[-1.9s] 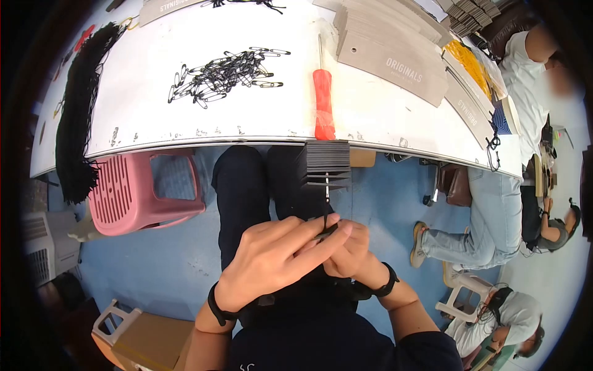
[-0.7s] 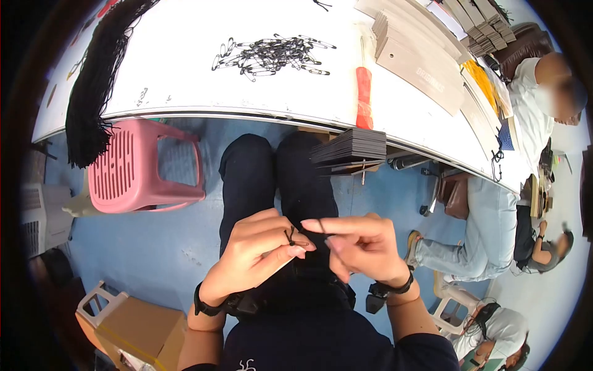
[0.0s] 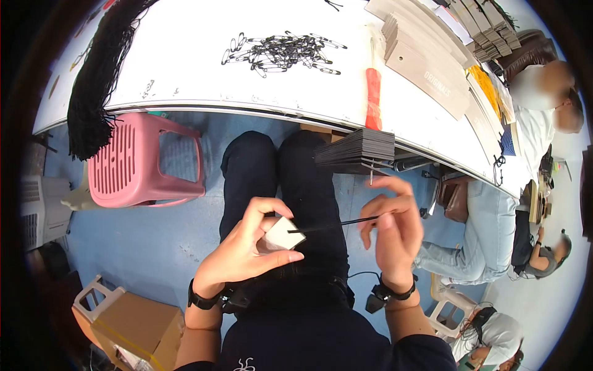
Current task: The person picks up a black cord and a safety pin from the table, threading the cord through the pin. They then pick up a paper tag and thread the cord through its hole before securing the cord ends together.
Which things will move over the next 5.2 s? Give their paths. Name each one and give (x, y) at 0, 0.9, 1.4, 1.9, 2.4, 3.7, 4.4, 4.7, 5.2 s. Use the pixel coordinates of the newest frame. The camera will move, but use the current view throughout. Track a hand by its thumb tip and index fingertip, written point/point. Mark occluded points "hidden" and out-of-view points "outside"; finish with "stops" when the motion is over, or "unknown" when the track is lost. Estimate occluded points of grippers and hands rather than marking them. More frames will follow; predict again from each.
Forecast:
grey paper tag: (283, 235) (494, 173) (481, 128) (484, 133) stops
black cord: (341, 224) (464, 184) (503, 168) stops
black cord: hidden hidden hidden hidden hidden (166, 155) (190, 193) (210, 209) (247, 220)
left hand: (296, 259)/(284, 198) (288, 290)/(255, 202) unknown
right hand: (379, 216)/(373, 213) (514, 205)/(507, 211) (498, 153)/(513, 154) (467, 174)/(473, 168) (447, 174)/(450, 167) (226, 271)/(198, 251) (241, 274)/(227, 266) (266, 263)/(263, 264) (292, 259)/(297, 267)

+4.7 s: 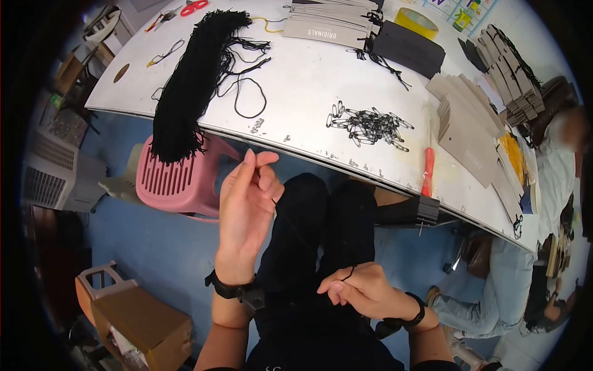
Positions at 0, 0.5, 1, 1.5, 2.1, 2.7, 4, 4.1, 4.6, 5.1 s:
black cord: (296, 237) (323, 250) (358, 250) (357, 255) (353, 248) (355, 255) stops
left hand: (247, 155)/(276, 158) (282, 178)/(306, 183) (352, 247)/(366, 250) (354, 250)/(355, 253) (350, 247)/(354, 253) (349, 259)/(347, 272) (349, 258)/(346, 268) (349, 259)/(345, 269) (349, 261)/(345, 273) (349, 264)/(343, 271)
right hand: (330, 286)/(324, 288) (349, 286)/(349, 294) (347, 265)/(346, 279) (343, 269)/(347, 270) (361, 255)/(366, 249) (362, 259)/(362, 246) (363, 255)/(361, 238) (362, 257)/(362, 237) (359, 262)/(355, 243) (360, 259)/(358, 246)

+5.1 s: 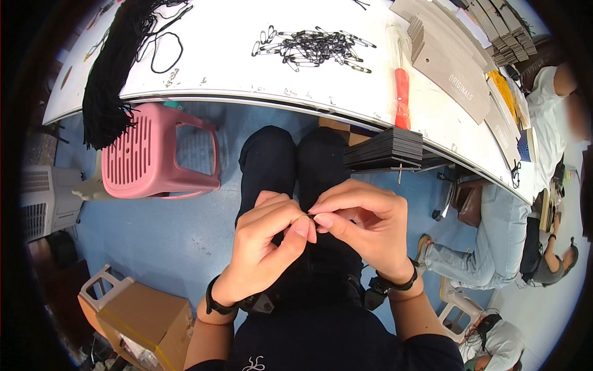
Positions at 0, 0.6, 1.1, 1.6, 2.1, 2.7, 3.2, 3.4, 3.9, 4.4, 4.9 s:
black cord: (310, 216) (317, 222) (318, 227) (289, 221) (287, 226) (283, 229) (285, 228) (285, 227) (273, 225) (262, 230) (266, 232)
left hand: (309, 228)/(303, 238) (315, 225)/(318, 218) (310, 227)/(310, 228) (303, 221)/(307, 219) (301, 222)/(300, 219) (301, 222)/(298, 219) (301, 223)/(302, 220) (303, 222)/(304, 218) (287, 217)/(283, 215) (281, 222)/(274, 216) (285, 222)/(279, 219)
right hand: (322, 221)/(316, 205) (327, 225)/(329, 217) (334, 225)/(335, 220) (321, 218)/(320, 208) (323, 224)/(317, 203) (314, 222)/(307, 207) (326, 218)/(320, 210) (327, 221)/(319, 211) (373, 217)/(383, 203) (298, 224)/(298, 208) (302, 225)/(299, 211)

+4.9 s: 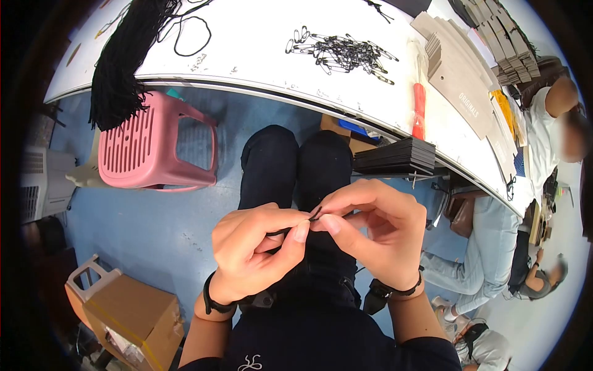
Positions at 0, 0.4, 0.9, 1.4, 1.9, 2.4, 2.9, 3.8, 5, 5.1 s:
black cord: (287, 229) (289, 231) (288, 232) (287, 233) (283, 232) (285, 234) (286, 237) (322, 216) (296, 225) (288, 221)
left hand: (305, 220)/(302, 216) (306, 222)/(303, 218) (305, 223)/(302, 219) (305, 226)/(305, 221) (302, 228)/(300, 221) (305, 225)/(304, 219) (306, 226)/(306, 221) (320, 220)/(330, 195) (286, 227)/(287, 222) (277, 224)/(278, 219)
right hand: (324, 223)/(322, 210) (334, 222)/(328, 211) (332, 226)/(328, 214) (332, 225)/(327, 212) (330, 236)/(324, 202) (326, 230)/(322, 208) (325, 231)/(325, 211) (324, 229)/(320, 223) (319, 235)/(316, 206) (351, 225)/(372, 173)

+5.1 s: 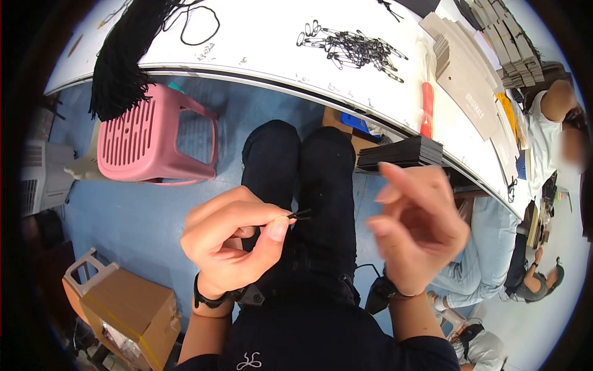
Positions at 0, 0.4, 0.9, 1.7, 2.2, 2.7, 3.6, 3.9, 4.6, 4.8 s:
black cord: (295, 216) (285, 193) (283, 178) (294, 161) (316, 170) (326, 172) (328, 176) (329, 182) (283, 212) (288, 219)
black safety pin: hidden hidden (336, 60) (326, 156) (328, 163) (340, 161) (333, 167) (327, 173) (314, 199) (324, 210)
left hand: (283, 220)/(284, 214) (269, 201)/(269, 194) (266, 188)/(266, 180) (277, 172)/(278, 162) (300, 183)/(300, 165) (308, 184)/(310, 167) (313, 188)/(316, 168) (313, 189)/(317, 175) (311, 207)/(310, 206) (315, 219)/(311, 215)
right hand: (359, 221)/(383, 170) (398, 103)/(402, 90) (355, 67)/(366, 68) (336, 181)/(353, 166) (333, 184)/(353, 176) (343, 182)/(361, 174) (340, 186)/(357, 179) (334, 191)/(353, 183) (331, 216)/(354, 147) (330, 225)/(337, 178)

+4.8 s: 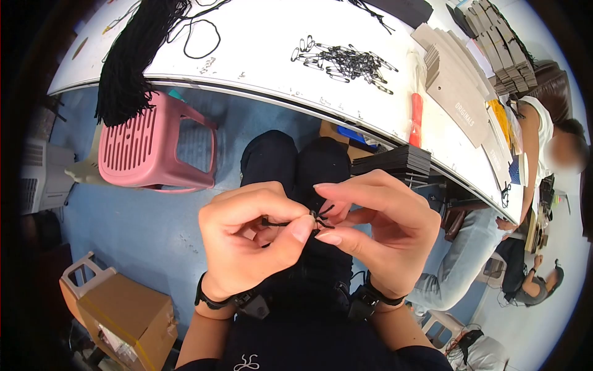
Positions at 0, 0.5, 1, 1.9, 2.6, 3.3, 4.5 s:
black cord: (281, 224) (282, 238) (285, 237) (292, 204) (281, 225) (293, 201) (294, 209)
black safety pin: (314, 216) (316, 228) (319, 228) hidden hidden hidden hidden
left hand: (306, 224)/(303, 220) (311, 232)/(305, 228) (311, 230)/(309, 226) (284, 198)/(289, 205) (279, 182)/(288, 184) (288, 187)/(298, 191) (297, 219)/(301, 211)
right hand: (320, 230)/(325, 185) (325, 237)/(327, 206) (326, 232)/(332, 216) (301, 192)/(303, 192) (309, 214)/(304, 209) (310, 207)/(307, 203) (308, 212)/(308, 206)

